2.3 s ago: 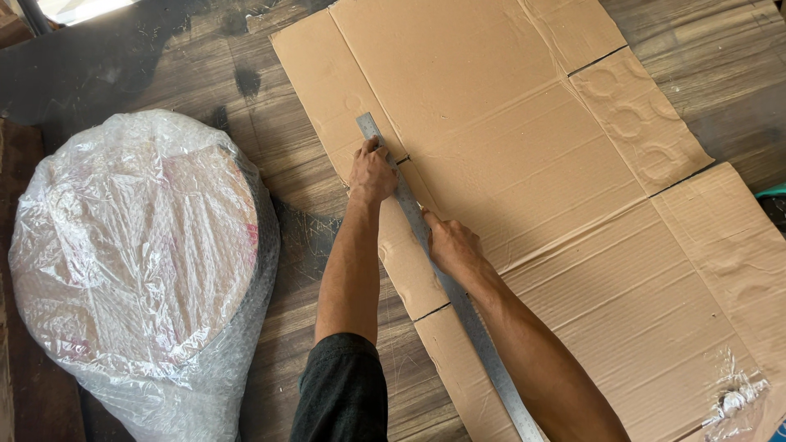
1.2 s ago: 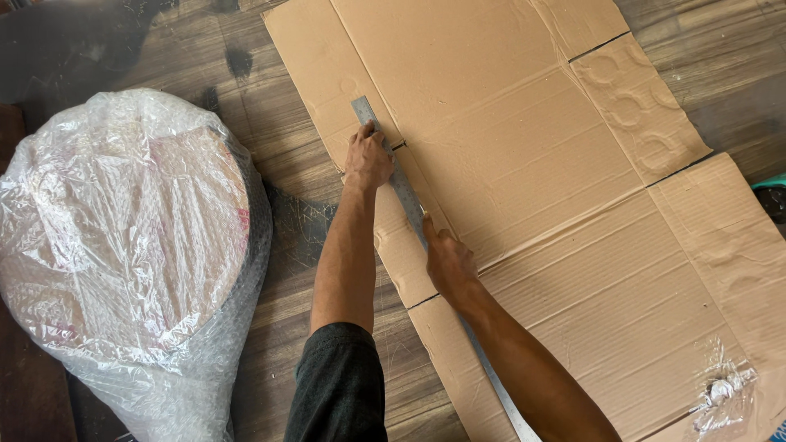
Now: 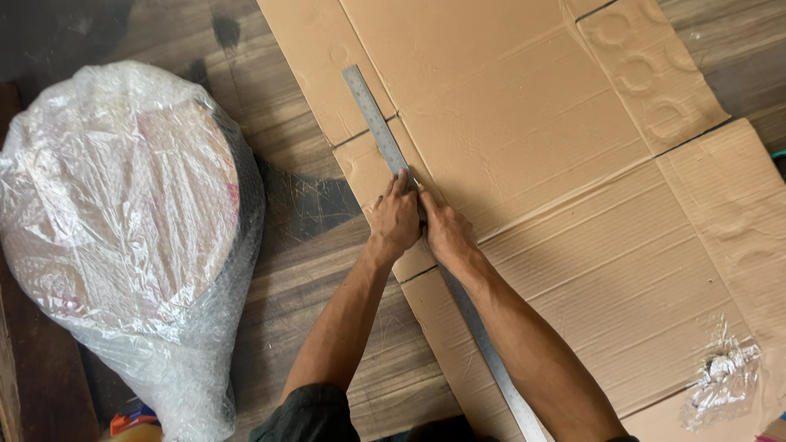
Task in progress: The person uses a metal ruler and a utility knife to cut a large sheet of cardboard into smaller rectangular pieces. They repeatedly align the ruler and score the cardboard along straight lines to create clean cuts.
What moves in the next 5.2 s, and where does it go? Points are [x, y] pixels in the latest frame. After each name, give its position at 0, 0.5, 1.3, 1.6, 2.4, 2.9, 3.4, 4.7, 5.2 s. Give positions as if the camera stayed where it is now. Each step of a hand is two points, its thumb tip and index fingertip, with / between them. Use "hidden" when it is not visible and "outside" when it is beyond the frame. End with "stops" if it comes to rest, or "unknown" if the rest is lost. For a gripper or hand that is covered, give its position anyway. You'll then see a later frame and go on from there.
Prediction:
long metal ruler: [447, 273] [451, 275] [452, 282] [451, 282] [454, 285] [458, 294] [457, 291] [469, 310] [460, 315]
yellow utility knife: [420, 188] [425, 197] [439, 226] [443, 233] [455, 261] [456, 257] [459, 266] [482, 310] [494, 311]
left hand: [414, 209]/[417, 195] [420, 228]/[415, 198] [422, 228]/[414, 195] [422, 229]/[414, 195] [415, 227]/[413, 192] [440, 266]/[435, 244] [438, 268]/[437, 247] [443, 268]/[439, 244] [444, 301]/[441, 271]
right hand: [436, 220]/[419, 190] [442, 228]/[426, 209] [456, 255]/[441, 241] [459, 260]/[444, 249] [472, 288]/[455, 268] [474, 288]/[456, 268] [478, 300]/[462, 282] [501, 344]/[483, 312] [489, 325]/[495, 324]

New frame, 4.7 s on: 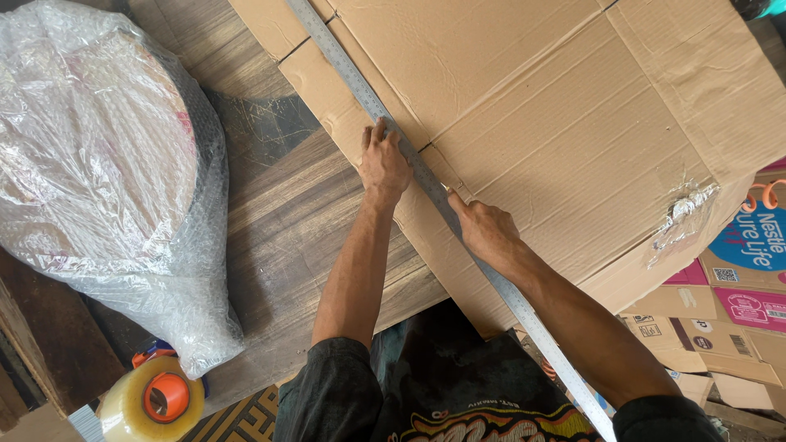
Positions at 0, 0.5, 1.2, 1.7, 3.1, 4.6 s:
long metal ruler: [440, 199] [431, 203] [426, 203] [430, 205] [436, 230] [379, 191]
yellow utility knife: [450, 193] [463, 195] [438, 195] [445, 201] [448, 227] [411, 208]
large flattened cardboard sheet: [512, 102] [512, 102] [515, 91] [515, 98] [549, 163] [495, 192]
left hand: [408, 162]/[400, 140] [414, 193]/[406, 165] [398, 187]/[371, 174] [387, 203]/[370, 190] [441, 270]/[420, 228] [400, 232]/[379, 205]
right hand: [471, 219]/[452, 196] [461, 208]/[466, 206] [429, 221]/[449, 211] [436, 227]/[455, 213] [444, 253]/[458, 234] [408, 230]/[420, 218]

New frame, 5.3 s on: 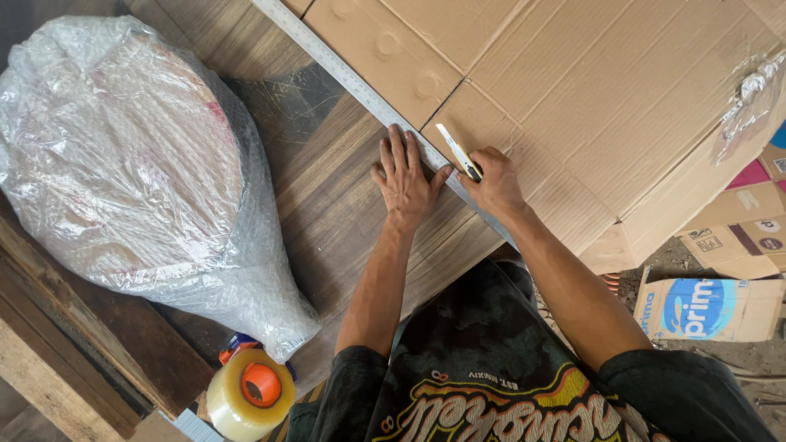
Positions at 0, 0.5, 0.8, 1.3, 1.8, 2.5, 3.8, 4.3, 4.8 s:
yellow utility knife: [461, 155] [469, 177] [466, 184] [475, 186] [471, 185] [463, 175] [467, 158] [464, 150] [473, 146]
left hand: [453, 168]/[408, 134] [457, 198]/[414, 140] [441, 186]/[415, 137] [445, 183]/[426, 145] [444, 183]/[427, 146] [445, 177]/[424, 141] [446, 177]/[425, 142] [430, 161]/[422, 143] [447, 171]/[420, 140]
right hand: [463, 175]/[467, 164] [458, 190]/[474, 173] [460, 202]/[472, 179] [471, 206]/[483, 185] [467, 197]/[479, 186] [457, 189]/[467, 174] [460, 165]/[469, 172] [452, 163]/[467, 164] [463, 163]/[464, 157]

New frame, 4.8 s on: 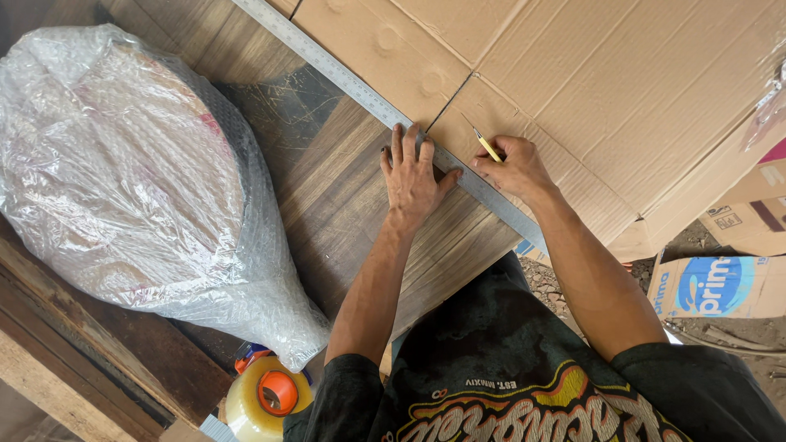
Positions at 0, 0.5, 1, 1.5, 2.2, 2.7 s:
yellow utility knife: [486, 146] [485, 143] [474, 148] stops

